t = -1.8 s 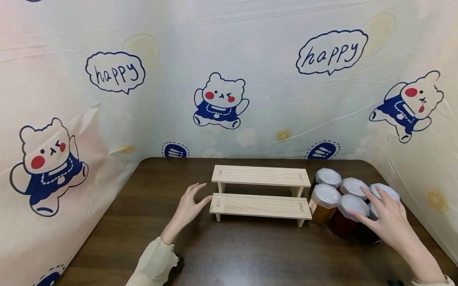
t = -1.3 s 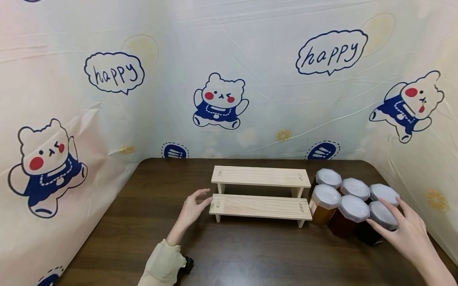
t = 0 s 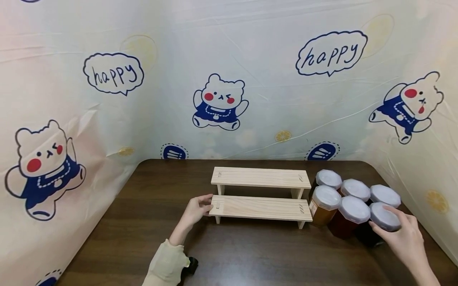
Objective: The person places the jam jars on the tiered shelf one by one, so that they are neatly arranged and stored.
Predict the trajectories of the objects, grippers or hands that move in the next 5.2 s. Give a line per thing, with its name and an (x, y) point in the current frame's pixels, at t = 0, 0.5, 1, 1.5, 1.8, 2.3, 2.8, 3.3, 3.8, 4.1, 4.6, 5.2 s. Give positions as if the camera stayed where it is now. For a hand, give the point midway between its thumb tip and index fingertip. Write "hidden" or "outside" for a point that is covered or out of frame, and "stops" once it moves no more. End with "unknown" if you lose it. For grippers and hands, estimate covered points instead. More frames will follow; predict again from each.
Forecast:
dark purple jam jar: (378, 224) (380, 225) (389, 218) (396, 207) (396, 200) (366, 185) (329, 176) (296, 171) (273, 166) (262, 164) (247, 162) (238, 161)
right hand: (373, 215) (376, 215) (385, 207) (393, 197) (393, 190) (362, 175) (324, 166) (289, 161) (263, 157) (252, 154) (238, 151) (227, 150)

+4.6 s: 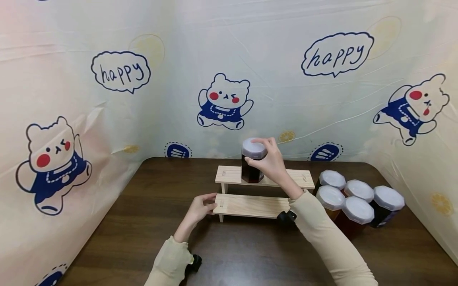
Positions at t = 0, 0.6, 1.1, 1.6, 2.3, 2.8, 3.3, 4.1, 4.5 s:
dark purple jam jar: (253, 160) (243, 160) stops
right hand: (243, 149) (232, 149) (230, 150) (230, 151) (239, 153) (251, 158) (262, 171) (290, 185) (307, 189)

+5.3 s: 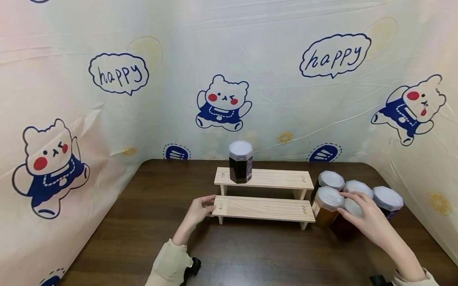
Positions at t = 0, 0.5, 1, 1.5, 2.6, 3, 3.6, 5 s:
red jam jar: (351, 219) (351, 219) (351, 219) (352, 219) (351, 220) (352, 223) (356, 223) (323, 208)
right hand: (334, 202) (346, 208) (349, 211) (349, 210) (347, 212) (347, 211) (351, 212) (316, 200)

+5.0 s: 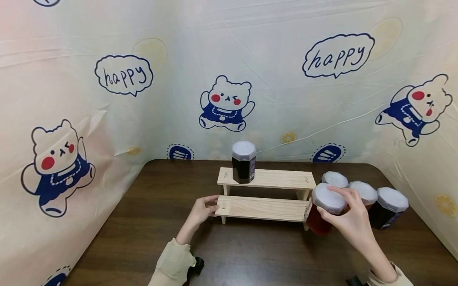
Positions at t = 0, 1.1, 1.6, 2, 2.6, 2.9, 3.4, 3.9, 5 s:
red jam jar: (326, 208) (295, 183) (285, 173) (278, 168) (271, 164) stops
right hand: (319, 200) (287, 173) (276, 162) (270, 156) (262, 152) (260, 152) (261, 153) (266, 153) (294, 174)

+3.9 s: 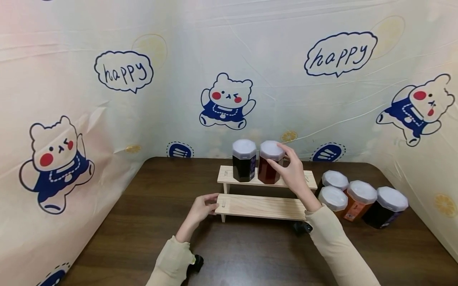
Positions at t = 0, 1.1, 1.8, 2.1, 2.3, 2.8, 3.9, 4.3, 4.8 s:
right hand: (266, 152) (294, 173) (312, 189) (319, 194) (322, 197) (323, 200) stops

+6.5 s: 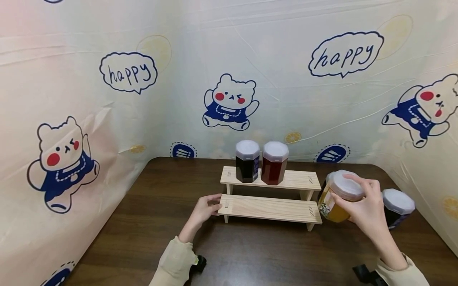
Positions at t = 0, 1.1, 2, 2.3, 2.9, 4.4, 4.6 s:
yellow jam jar: (339, 197) (321, 176) (304, 166) (301, 165) stops
right hand: (333, 187) (313, 164) (296, 155) (293, 155) (291, 154) (305, 158) (309, 159)

